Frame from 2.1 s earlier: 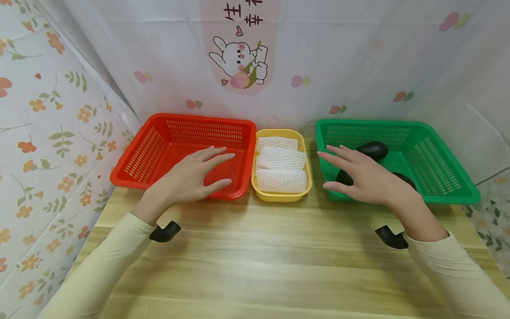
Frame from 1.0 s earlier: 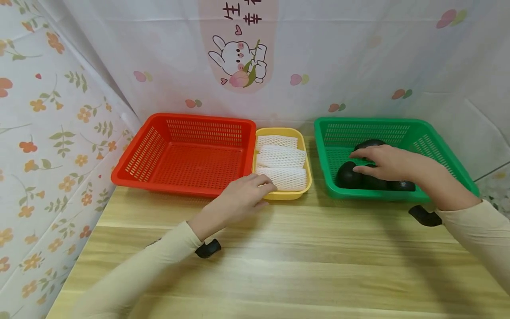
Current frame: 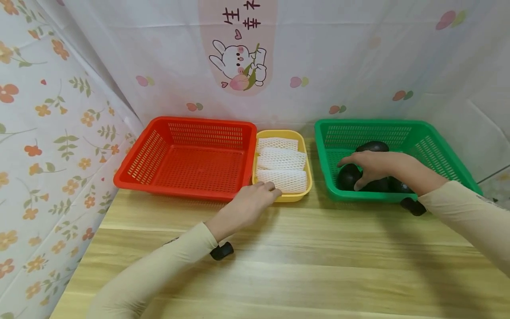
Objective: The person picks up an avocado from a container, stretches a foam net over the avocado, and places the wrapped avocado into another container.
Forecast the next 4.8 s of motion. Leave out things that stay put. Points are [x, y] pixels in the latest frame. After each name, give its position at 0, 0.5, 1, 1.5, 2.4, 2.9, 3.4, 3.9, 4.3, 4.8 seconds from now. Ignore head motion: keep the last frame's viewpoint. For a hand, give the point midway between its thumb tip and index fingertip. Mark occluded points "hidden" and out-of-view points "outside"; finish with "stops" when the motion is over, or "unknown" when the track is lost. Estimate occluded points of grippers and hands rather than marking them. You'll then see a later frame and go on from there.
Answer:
dark avocado: [348, 177] [348, 178] [345, 179] [345, 179] [347, 169] [347, 166] [343, 161] [339, 158] [328, 167] [313, 188]
right hand: [350, 178] [349, 182] [346, 185] [346, 186] [345, 173] [345, 169] [343, 164] [338, 161] [327, 171] [312, 191]

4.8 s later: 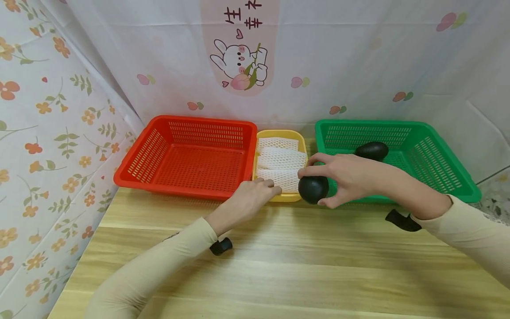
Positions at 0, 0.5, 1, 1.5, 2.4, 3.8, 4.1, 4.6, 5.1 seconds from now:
dark avocado: [313, 188] [305, 208] [300, 221] [295, 224] [291, 221] [294, 215] stops
right hand: [312, 191] [304, 212] [299, 223] [293, 226] [291, 224] [302, 193] [305, 186] [302, 179] [299, 182]

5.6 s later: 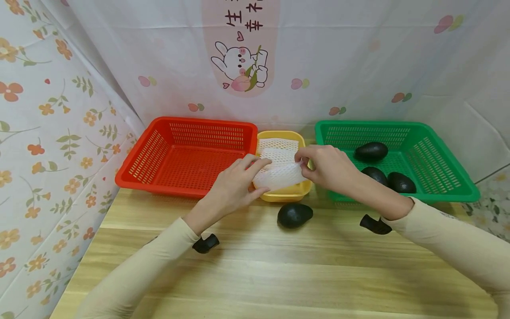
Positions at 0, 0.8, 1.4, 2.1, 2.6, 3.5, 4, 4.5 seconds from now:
white foam net sleeve: [278, 175] [277, 161] [273, 151] [279, 155] [276, 160] [273, 168] [271, 169] [257, 167]
left hand: [272, 177] [259, 164] [249, 165] [263, 157] [271, 167] [272, 178] [266, 175] [255, 173]
right hand: [303, 167] [306, 155] [304, 152] [310, 158] [296, 167] [288, 193] [289, 185] [301, 183]

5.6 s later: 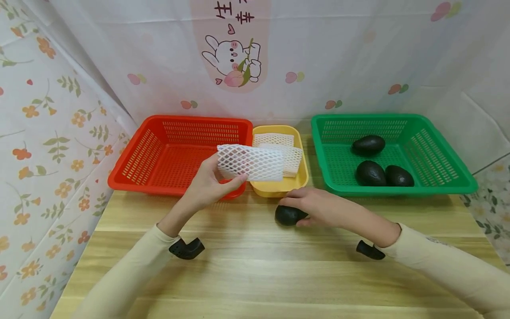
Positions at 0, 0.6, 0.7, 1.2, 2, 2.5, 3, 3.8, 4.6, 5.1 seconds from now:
dark avocado: [291, 214] [291, 216] [291, 216] [294, 206] [300, 178] [307, 169] [305, 168] [299, 167] [288, 165] [282, 162]
left hand: [249, 168] [249, 168] [248, 168] [248, 166] [247, 165] [249, 166] [250, 166] [255, 165] stops
right hand: [291, 217] [288, 221] [289, 221] [291, 209] [299, 177] [306, 170] [305, 168] [299, 169] [293, 164] [291, 162]

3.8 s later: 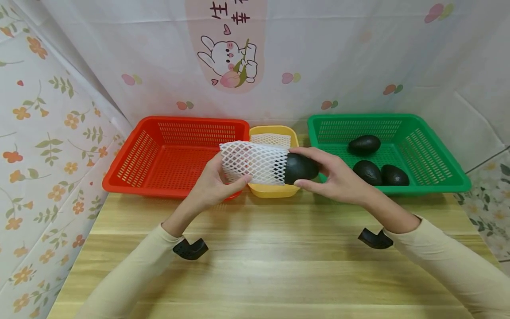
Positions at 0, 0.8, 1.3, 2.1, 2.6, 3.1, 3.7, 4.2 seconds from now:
dark avocado: [296, 167] [285, 165] [279, 163] [273, 160] [268, 160] [269, 160] [267, 163] [259, 165]
left hand: [252, 166] [255, 166] [256, 164] [257, 161] [254, 162] [239, 159] [259, 164] [262, 165]
right hand: [296, 169] [290, 164] [288, 163] [289, 161] [286, 163] [287, 161] [288, 165] [287, 169]

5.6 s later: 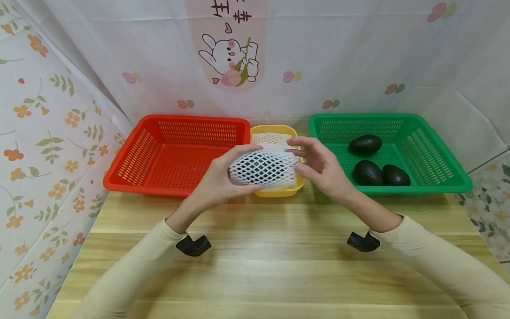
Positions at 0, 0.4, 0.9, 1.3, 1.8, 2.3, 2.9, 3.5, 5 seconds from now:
dark avocado: [258, 168] [266, 172] [263, 174] [261, 176] [253, 182] [220, 167] [200, 156] [202, 161] [213, 180]
white foam net sleeve: [262, 168] [270, 172] [267, 174] [266, 176] [258, 182] [225, 167] [205, 155] [206, 162] [217, 181]
left hand: [264, 167] [269, 172] [266, 175] [265, 177] [256, 184] [223, 170] [199, 158] [202, 162] [219, 176]
right hand: [294, 154] [278, 172] [279, 174] [275, 176] [269, 182] [280, 176] [286, 177] [291, 176] [306, 167]

